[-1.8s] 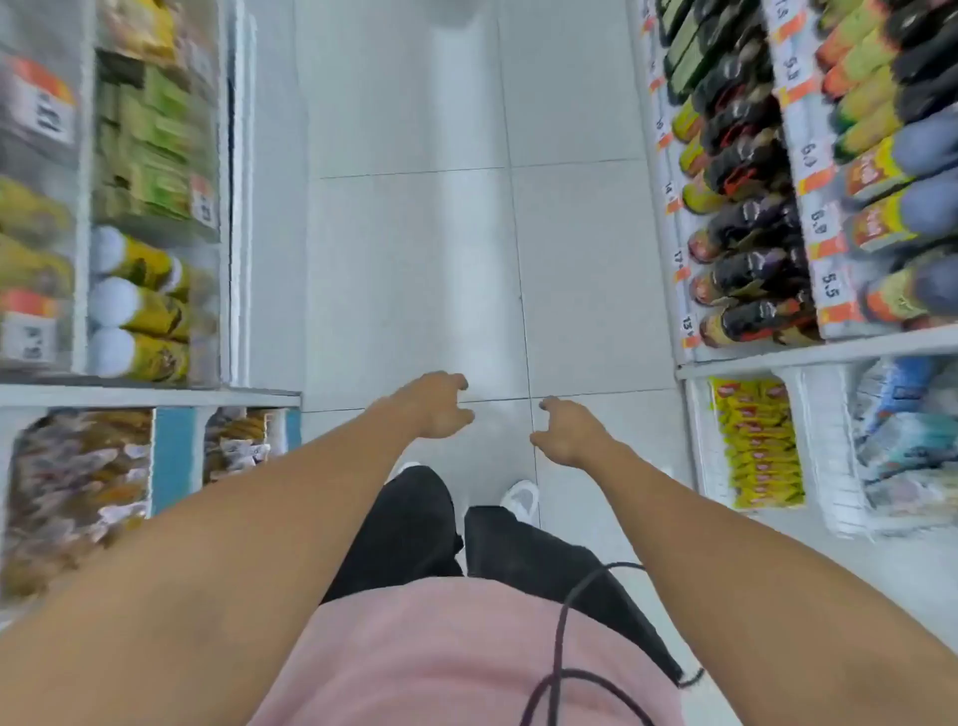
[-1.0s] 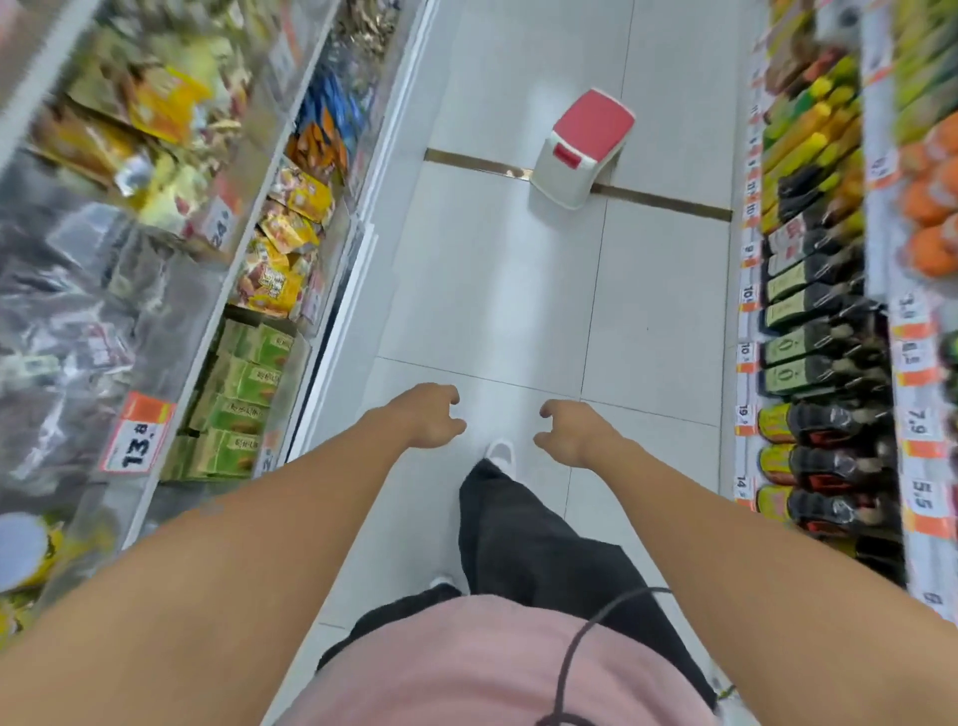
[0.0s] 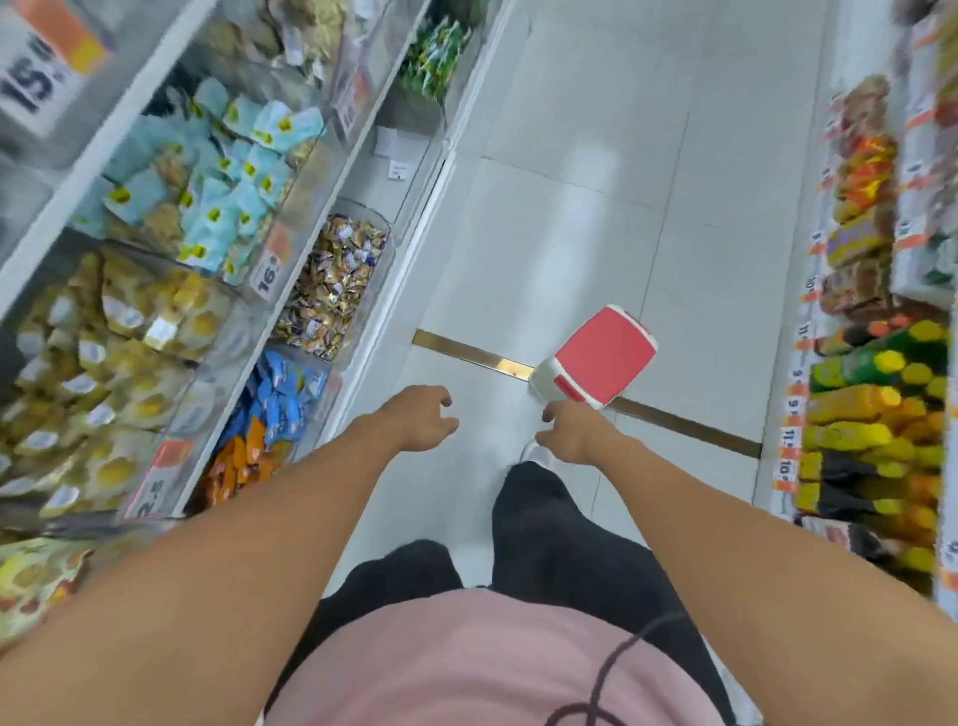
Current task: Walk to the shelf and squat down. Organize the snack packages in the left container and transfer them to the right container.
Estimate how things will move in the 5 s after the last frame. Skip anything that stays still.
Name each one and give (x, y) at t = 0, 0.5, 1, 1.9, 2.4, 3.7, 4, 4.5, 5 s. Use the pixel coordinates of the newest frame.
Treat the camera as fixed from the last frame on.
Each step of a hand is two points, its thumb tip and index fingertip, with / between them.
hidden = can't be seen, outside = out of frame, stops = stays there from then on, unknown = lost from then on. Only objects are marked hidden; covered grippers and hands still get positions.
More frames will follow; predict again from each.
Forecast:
clear bin of gold and purple snacks: (332, 284) (332, 284) (332, 284) (308, 278) (347, 282) (355, 276) stops
handful of gold-wrapped candies: hidden hidden hidden hidden hidden hidden hidden (334, 261) (310, 226)
left hand: (456, 422)/(446, 403) (411, 277)/(395, 269) (383, 238)/(367, 238) (355, 290)/(350, 301) (391, 297)/(386, 305) (417, 220)/(417, 206) (364, 263)/(360, 264) (364, 255)/(354, 264) (336, 258)/(341, 254)
right hand: (543, 435)/(548, 419) (482, 253)/(475, 248) (418, 203)/(405, 203) (359, 268)/(361, 268) (393, 274)/(394, 274) (432, 185)/(436, 184) (404, 235)/(384, 230) (367, 244)/(359, 246) (353, 233)/(352, 230)

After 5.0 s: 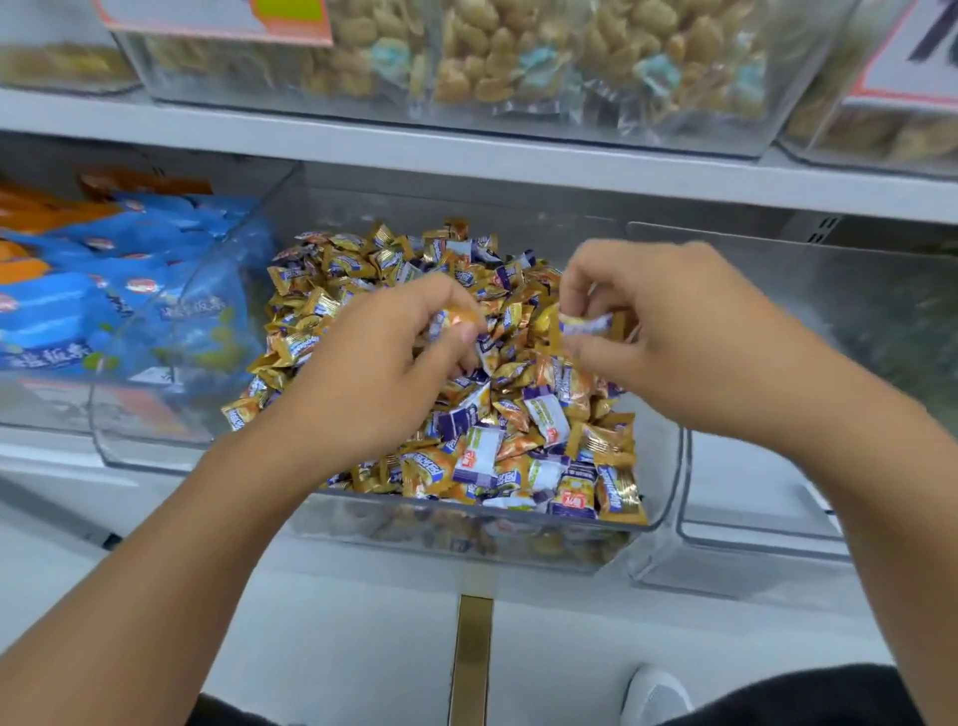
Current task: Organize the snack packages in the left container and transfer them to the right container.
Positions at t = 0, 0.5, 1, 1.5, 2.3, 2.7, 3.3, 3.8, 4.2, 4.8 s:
handful of gold-wrapped candies: (457, 322) (411, 411) (407, 379) (482, 353) (783, 342) (808, 406) hidden hidden hidden hidden
handful of gold-wrapped candies: (587, 325) (589, 384) (591, 439) (598, 381) (835, 388) (724, 474) stops
handful of gold-wrapped candies: hidden hidden hidden hidden hidden hidden hidden (472, 289) (491, 348) (451, 308)
handful of gold-wrapped candies: hidden hidden hidden hidden hidden hidden (579, 365) (577, 378) (633, 272) hidden
left hand: (468, 322)/(485, 334) (469, 495)/(417, 443) (447, 394)/(416, 427) (490, 370)/(463, 387) (805, 363)/(801, 345) (654, 322)/(677, 311) (540, 382)/(541, 322) (465, 316)/(428, 335) (550, 385)/(518, 351) (479, 312)/(469, 322)
right hand: (563, 344)/(568, 330) (613, 521)/(616, 426) (594, 451)/(590, 435) (567, 427)/(655, 428) (811, 360)/(783, 381) (887, 301)/(869, 312) (589, 383)/(614, 382) (580, 388)/(603, 375) (632, 301)/(623, 322) (581, 340)/(604, 335)

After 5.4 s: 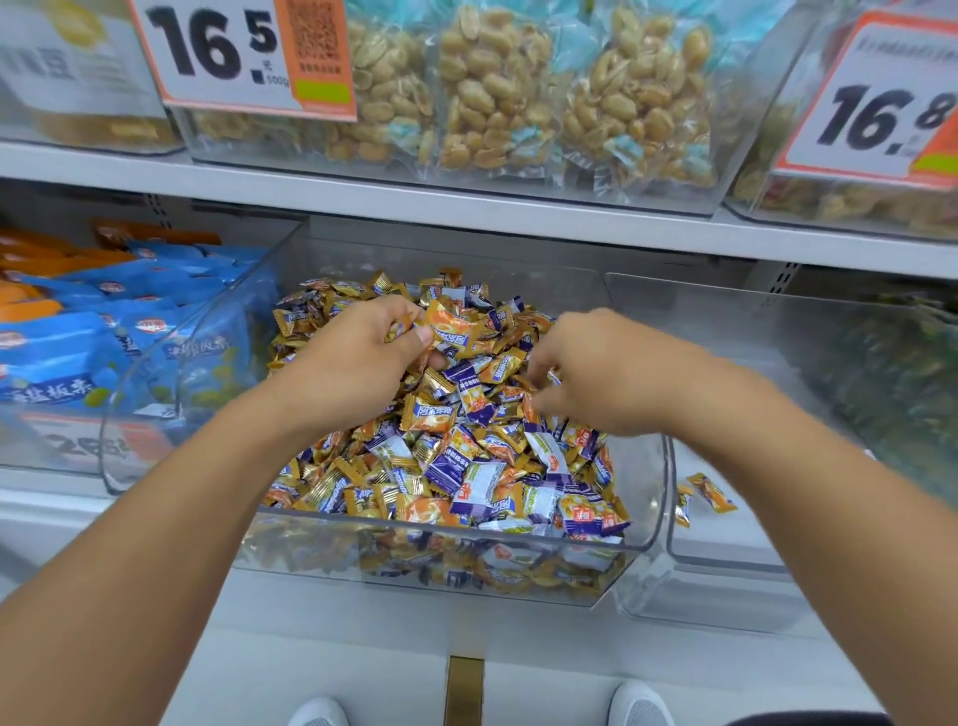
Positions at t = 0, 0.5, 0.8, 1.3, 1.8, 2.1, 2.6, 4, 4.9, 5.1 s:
handful of gold-wrapped candies: (434, 326) (437, 338) (433, 339) (659, 332) (766, 474) (766, 474) hidden hidden hidden hidden
handful of gold-wrapped candies: hidden hidden (521, 352) (741, 386) (790, 371) hidden hidden hidden hidden hidden
handful of gold-wrapped candies: hidden hidden hidden hidden hidden hidden hidden (466, 329) (472, 378) (462, 380)
handful of gold-wrapped candies: hidden hidden hidden hidden hidden hidden (545, 370) (552, 337) hidden hidden
left hand: (428, 321)/(441, 328) (446, 303)/(431, 341) (440, 312)/(418, 341) (714, 331)/(672, 347) (697, 348)/(722, 325) (556, 399)/(551, 353) (473, 382)/(488, 336) (482, 333)/(453, 359) (492, 414)/(477, 403) (496, 426)/(481, 395)
right hand: (524, 398)/(544, 398) (483, 418)/(524, 401) (508, 367)/(510, 359) (719, 377)/(709, 392) (801, 382)/(763, 402) (718, 359)/(707, 336) (528, 413)/(537, 362) (548, 348)/(559, 360) (526, 405)/(582, 369) (520, 413)/(570, 385)

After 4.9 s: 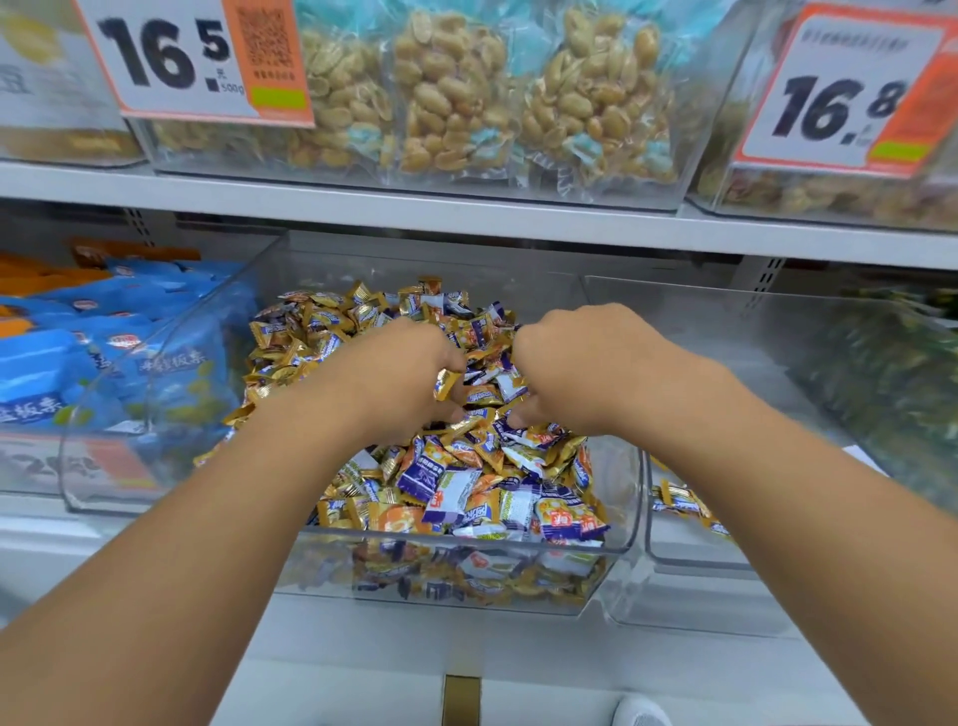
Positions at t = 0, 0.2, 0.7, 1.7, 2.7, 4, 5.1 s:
handful of gold-wrapped candies: (446, 385) (437, 387) (428, 329) hidden hidden hidden hidden
handful of gold-wrapped candies: hidden hidden hidden hidden (421, 359) (370, 403) (404, 375)
left hand: (468, 420)/(452, 409) (471, 432)/(456, 401) (466, 323)/(468, 348) (506, 425)/(502, 397) (434, 370)/(447, 353) (421, 449)/(410, 427) (414, 383)/(420, 405)
right hand: (500, 410)/(552, 371) (495, 418)/(542, 387) (507, 366)/(543, 384) (562, 387)/(549, 374) (479, 469)/(475, 430) (500, 368)/(514, 408) (483, 435)/(471, 442)

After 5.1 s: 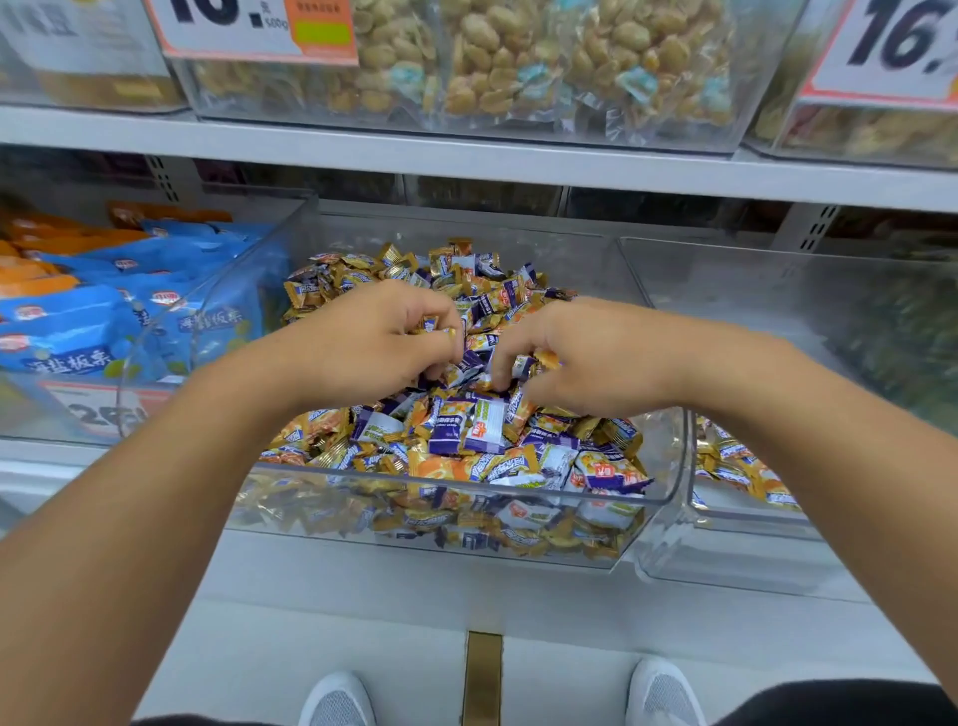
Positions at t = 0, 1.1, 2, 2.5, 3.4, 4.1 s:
handful of gold-wrapped candies: (442, 332) (548, 272) hidden hidden hidden hidden
handful of gold-wrapped candies: (536, 362) (746, 345) hidden hidden hidden hidden
left hand: (451, 341)/(457, 362) (577, 259)/(586, 275) (519, 376)/(522, 371) (523, 372)/(523, 368) (484, 332)/(504, 346) (479, 329)/(518, 339)
right hand: (520, 392)/(508, 399) (716, 328)/(722, 354) (608, 397)/(584, 377) (583, 411)/(563, 409) (582, 364)/(587, 362) (571, 386)/(605, 376)

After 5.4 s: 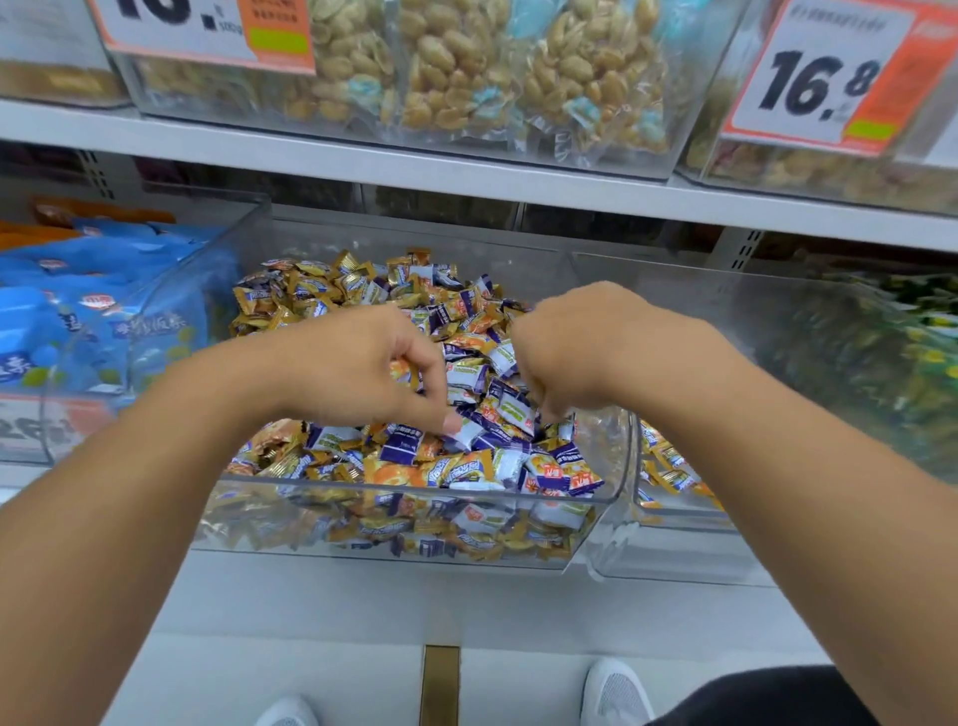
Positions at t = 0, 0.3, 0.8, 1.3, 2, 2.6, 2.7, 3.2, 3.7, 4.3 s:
handful of gold-wrapped candies: (404, 371) (383, 395) (383, 413) (364, 361) (460, 317) (703, 437) (703, 437) hidden hidden hidden
handful of gold-wrapped candies: hidden (497, 390) (468, 391) (447, 424) (578, 326) (743, 374) (751, 378) hidden hidden hidden
left hand: (471, 423)/(443, 425) (418, 490)/(428, 453) (412, 465)/(402, 453) (344, 349)/(346, 378) (473, 281)/(458, 316) (728, 355)/(759, 262) (676, 316)/(701, 274) (409, 392)/(406, 329) (389, 305)/(373, 287) (359, 293)/(362, 300)
right hand: (532, 407)/(554, 378) (447, 443)/(482, 438) (450, 406)/(505, 399) (407, 481)/(465, 453) (524, 323)/(517, 336) (821, 261)/(704, 338) (816, 259)/(703, 354) (488, 387)/(461, 313) (418, 304)/(411, 303) (429, 307)/(425, 283)

